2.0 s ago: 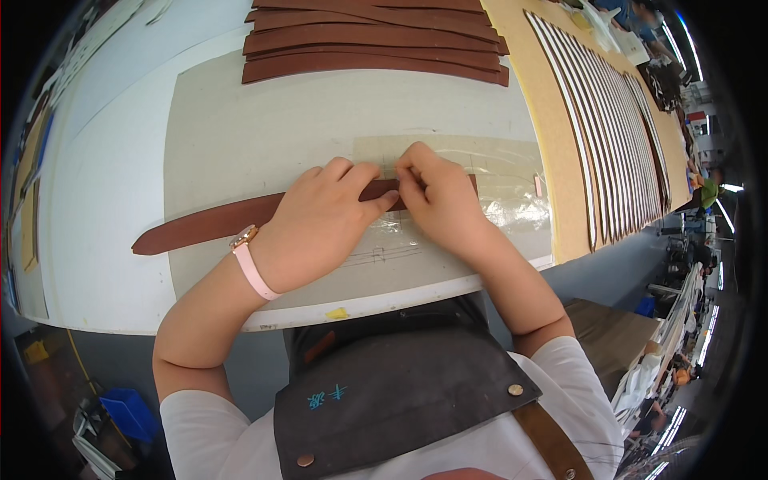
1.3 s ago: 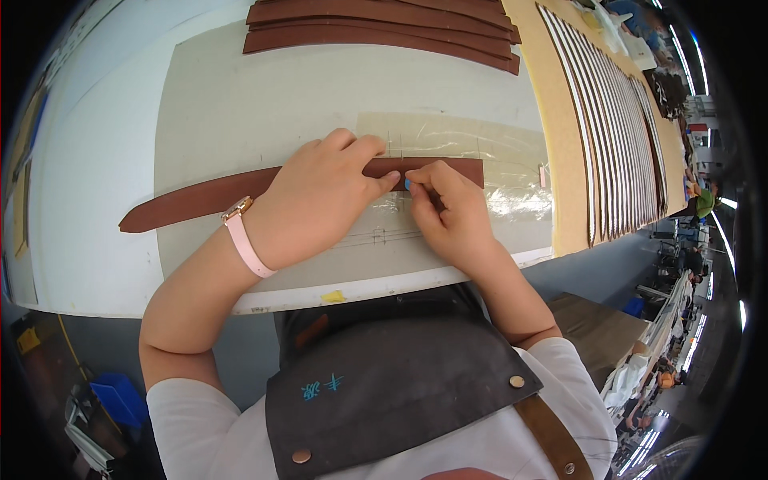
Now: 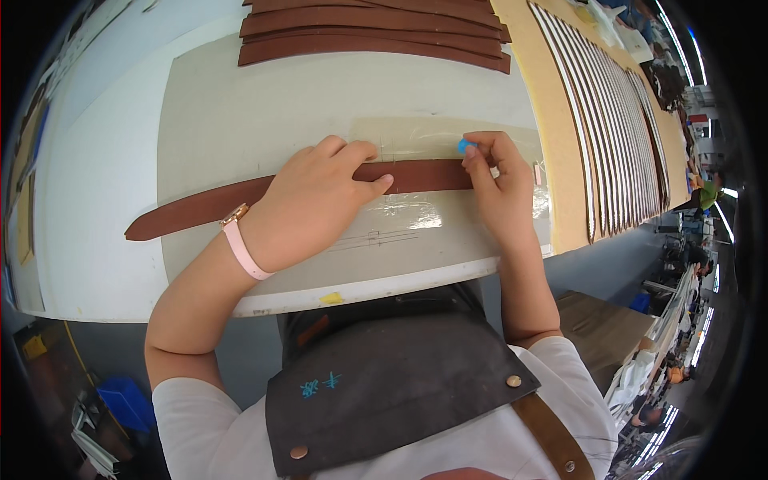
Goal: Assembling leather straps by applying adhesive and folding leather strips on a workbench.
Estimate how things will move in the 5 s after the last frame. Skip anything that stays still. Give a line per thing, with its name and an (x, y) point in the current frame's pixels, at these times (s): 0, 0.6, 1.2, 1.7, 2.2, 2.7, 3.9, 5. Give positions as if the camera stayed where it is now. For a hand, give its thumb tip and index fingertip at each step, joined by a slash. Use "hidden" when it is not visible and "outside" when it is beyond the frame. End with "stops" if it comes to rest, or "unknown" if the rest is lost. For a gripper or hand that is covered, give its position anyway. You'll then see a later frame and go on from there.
brown leather strap with white backing: (258, 191) (310, 190) (368, 223) (393, 188) (382, 178) (380, 174) (459, 169) (475, 172)
small blue marking chalk: (463, 146) (481, 135) stops
right hand: (466, 150)/(465, 142) (401, 271)/(425, 161) (473, 218)/(479, 185) (476, 208)/(494, 178) (462, 208)/(486, 173) (467, 208)/(488, 175) (468, 206)/(488, 174) (489, 217)/(500, 195)

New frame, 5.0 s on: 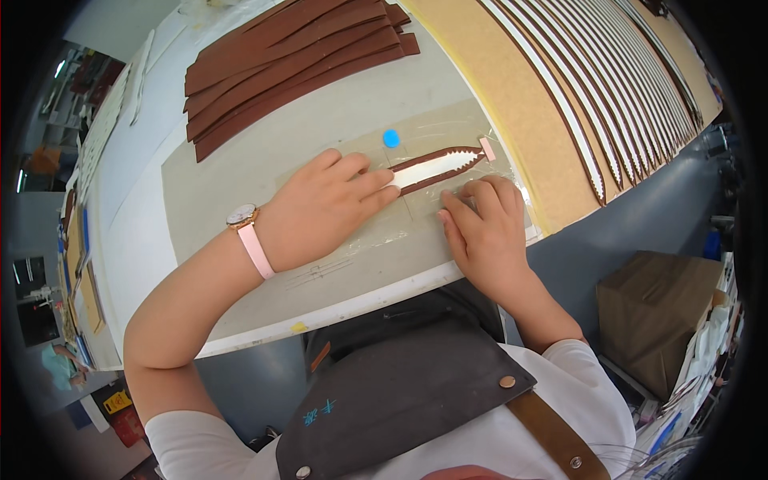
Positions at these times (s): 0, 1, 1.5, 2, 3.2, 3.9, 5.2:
brown leather strap with white backing: (406, 176) (371, 178) (353, 192) (351, 198) (358, 194) (341, 201) (341, 209)
left hand: (357, 210)/(390, 188) (355, 215)/(389, 197) (357, 224)/(379, 204) (337, 224)/(330, 198) (362, 216)/(384, 197) (348, 228)/(362, 201) (337, 222)/(333, 203)
right hand: (445, 216)/(448, 188) (412, 193)/(398, 166) (410, 193)/(406, 172) (416, 186)/(418, 185) (435, 203)/(407, 181) (416, 223)/(405, 197) (372, 248)/(364, 213)

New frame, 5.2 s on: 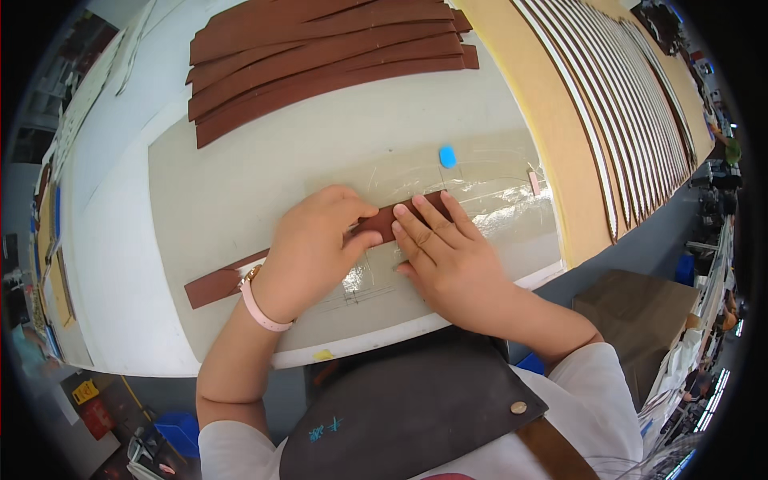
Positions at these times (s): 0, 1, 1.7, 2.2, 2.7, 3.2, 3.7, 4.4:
brown leather strap with white backing: (374, 224) (291, 253) (271, 253) (272, 254) (272, 264) (366, 231) (383, 224) (384, 222)
left hand: (370, 240)/(366, 217) (401, 252)/(419, 226) (397, 239)/(411, 221) (404, 268)/(416, 251) (401, 256)/(423, 220) (342, 235)/(378, 207) (367, 239)/(391, 207) (376, 248)/(388, 204)
right hand: (405, 270)/(400, 232) (438, 236)/(447, 240) (443, 222)/(464, 253) (460, 237)/(467, 265) (464, 224)/(435, 246) (488, 209)/(478, 213) (449, 236)/(442, 216) (449, 235)/(448, 214)

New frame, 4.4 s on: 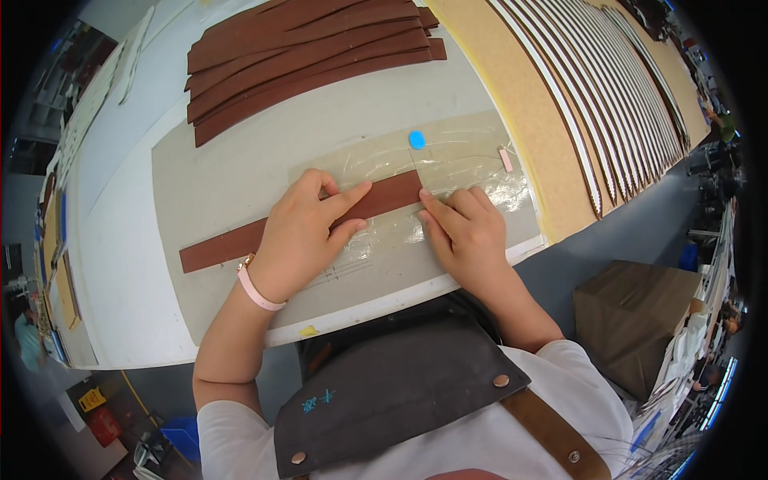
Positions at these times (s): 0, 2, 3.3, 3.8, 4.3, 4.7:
brown leather strap with white backing: (362, 204) (362, 200) (338, 204) (342, 206) (250, 240) (247, 243)
small blue marking chalk: (416, 140) (416, 140) (416, 140) (416, 140) (372, 158) (339, 183)
left hand: (357, 228)/(366, 187) (355, 223)/(363, 186) (311, 232)/(330, 213) (308, 242)/(335, 215) (313, 242)/(338, 215) (317, 243)/(338, 217)
right hand: (425, 215)/(422, 193) (441, 215)/(422, 186) (449, 208)/(425, 186) (450, 144)/(446, 133) (379, 166)/(382, 161) (352, 180)/(358, 182)

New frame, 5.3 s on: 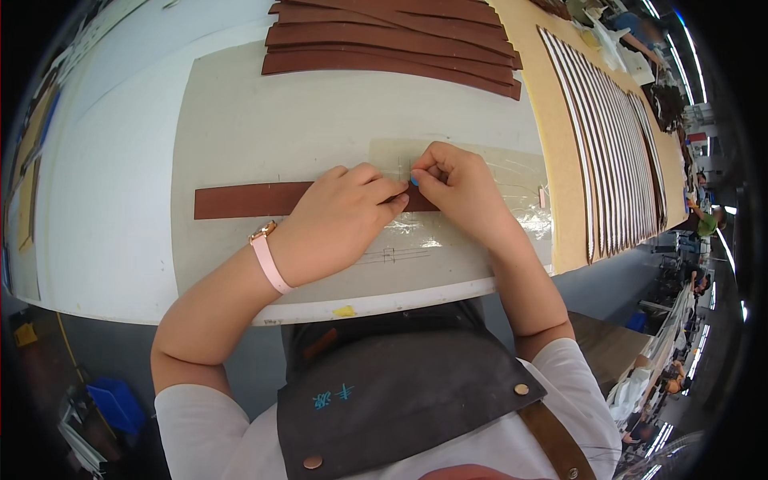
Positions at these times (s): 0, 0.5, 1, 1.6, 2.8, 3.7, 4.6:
brown leather strap with white backing: (290, 197) (292, 199) (291, 198) (291, 198) (408, 49) (382, 52) (414, 29)
small blue marking chalk: (414, 181) (420, 188) (425, 196) hidden (515, 156) stops
brown leather strap with white backing: (580, 137) (580, 137) (580, 137) (580, 137) (580, 137) (569, 143) (564, 133)
left hand: (381, 217)/(399, 201) (374, 222)/(394, 205) (381, 219)/(401, 201) (376, 216)/(398, 202) (381, 51)/(381, 39) (326, 54)/(321, 42) (385, 16)/(402, 1)
right hand: (419, 176)/(419, 176) (411, 180)/(415, 181) (426, 202)/(424, 195) (414, 227)/(412, 221) (525, 174)/(542, 145) (562, 209)/(575, 198) (569, 215)/(580, 203)

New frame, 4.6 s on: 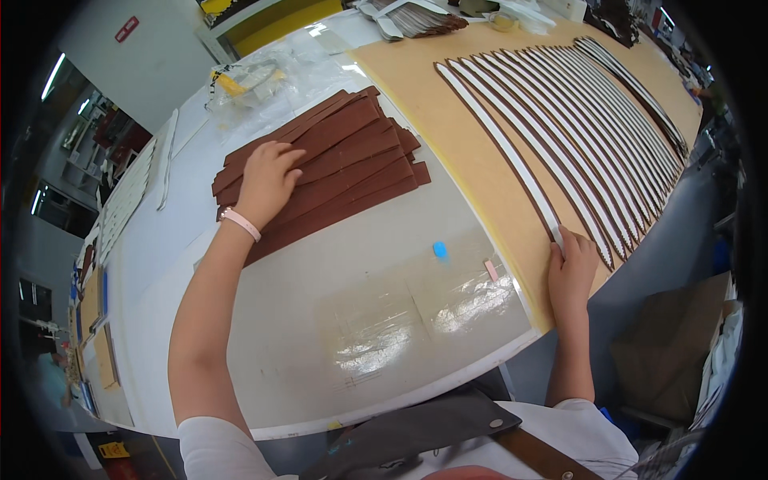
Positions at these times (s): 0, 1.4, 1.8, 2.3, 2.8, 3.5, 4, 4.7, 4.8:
brown leather strap with white backing: (326, 166) (309, 195) stops
brown leather strap with white backing: (516, 161) (348, 339) (356, 323) (351, 325) (349, 327) (400, 305) (419, 297) stops
left hand: (296, 174)/(299, 152) (289, 378)/(272, 350) (313, 365)/(293, 329) (302, 360)/(290, 330) (301, 360)/(294, 334) (380, 342)/(399, 317) (385, 331)/(413, 310) stops
right hand: (558, 247)/(564, 227) (434, 329)/(431, 314) (458, 317)/(466, 289) (459, 316)/(468, 289) (461, 315)/(469, 288) (459, 314)/(469, 287) (458, 317)/(467, 288) stops

